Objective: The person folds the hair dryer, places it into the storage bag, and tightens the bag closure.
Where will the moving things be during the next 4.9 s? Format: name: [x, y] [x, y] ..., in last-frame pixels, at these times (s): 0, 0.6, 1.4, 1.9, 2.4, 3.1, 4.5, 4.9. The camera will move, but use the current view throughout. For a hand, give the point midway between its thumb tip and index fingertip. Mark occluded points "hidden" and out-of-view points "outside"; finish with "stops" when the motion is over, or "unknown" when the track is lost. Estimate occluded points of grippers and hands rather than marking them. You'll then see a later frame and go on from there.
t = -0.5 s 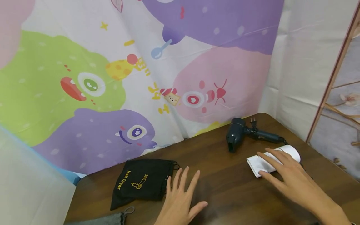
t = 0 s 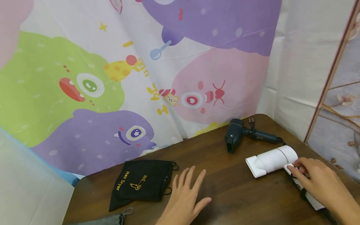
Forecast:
white folding hair dryer: [285, 164] [285, 164] [285, 164] [285, 164] [285, 165] [285, 165] [266, 153] [260, 154]
left hand: [206, 178] [213, 176] [236, 161] [250, 157] [259, 160] [262, 162] [243, 152] [227, 145]
right hand: [283, 166] [293, 169] [292, 175] [292, 176] [290, 177] [292, 174] [274, 176] [270, 174]

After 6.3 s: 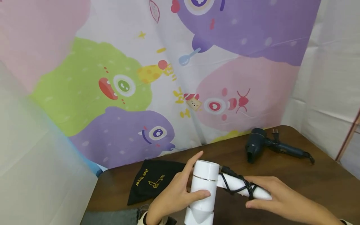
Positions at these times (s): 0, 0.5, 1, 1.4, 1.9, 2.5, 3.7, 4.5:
white folding hair dryer: [217, 186] [214, 182] [219, 178] [220, 179] [219, 182] [219, 183] [222, 185] [224, 186]
right hand: [237, 188] [231, 183] [233, 174] [235, 175] [234, 177] [234, 177] [236, 180] [237, 177]

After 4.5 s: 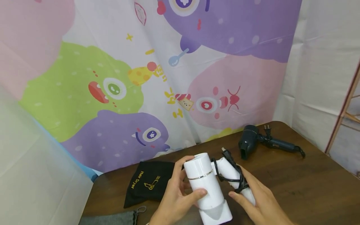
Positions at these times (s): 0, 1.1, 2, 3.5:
white folding hair dryer: [215, 184] [222, 185] [218, 184] [228, 187]
left hand: [197, 170] [202, 169] [199, 168] [209, 173]
right hand: [228, 175] [230, 173] [226, 174] [242, 186]

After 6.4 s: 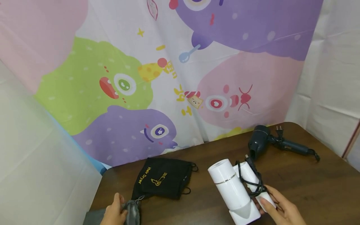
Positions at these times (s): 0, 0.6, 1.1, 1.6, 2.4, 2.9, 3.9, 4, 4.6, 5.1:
white folding hair dryer: [238, 189] [238, 190] [237, 191] [238, 190] [256, 175] [253, 178] [243, 191] [239, 198] [232, 208] [233, 203]
gray drawstring storage bag: [112, 216] [127, 214] [143, 213] [178, 200] [218, 182] [214, 182] [215, 173] [216, 170] [224, 177] [216, 174]
right hand: [254, 187] [254, 188] [253, 188] [255, 187] [271, 175] [270, 177] [261, 185] [258, 191] [250, 201] [250, 195]

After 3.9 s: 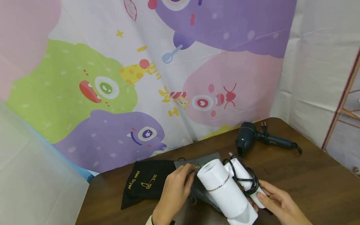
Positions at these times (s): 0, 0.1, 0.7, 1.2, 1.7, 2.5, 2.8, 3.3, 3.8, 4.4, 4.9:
white folding hair dryer: [231, 189] [227, 197] [221, 207] [222, 202] [222, 203] [223, 200] [222, 203] [223, 204] [216, 206] [214, 206] [215, 204]
gray drawstring storage bag: [200, 175] [200, 172] [208, 178] [200, 176] [195, 182] [193, 185] [195, 183] [195, 183] [191, 184] [188, 185] [187, 179]
left hand: [193, 169] [194, 168] [198, 176] [195, 178] [195, 181] [190, 178] [193, 179] [195, 180] [192, 179] [194, 180] [197, 185]
right hand: [248, 182] [245, 188] [237, 199] [237, 193] [239, 192] [240, 189] [238, 191] [238, 193] [231, 198] [234, 209] [233, 208]

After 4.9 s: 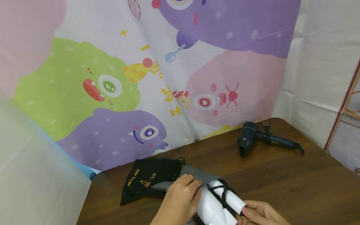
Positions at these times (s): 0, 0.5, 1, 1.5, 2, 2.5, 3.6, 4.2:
white folding hair dryer: [217, 202] [215, 203] [216, 197] [211, 198] [210, 195] [209, 191] [209, 195] [212, 195]
gray drawstring storage bag: [188, 178] [189, 177] [196, 174] [191, 175] [193, 176] [196, 176] [202, 180] [204, 179]
left hand: [199, 184] [200, 179] [195, 183] [194, 183] [193, 181] [192, 180] [202, 184] [206, 186]
right hand: [234, 207] [232, 203] [231, 198] [222, 198] [221, 192] [219, 188] stops

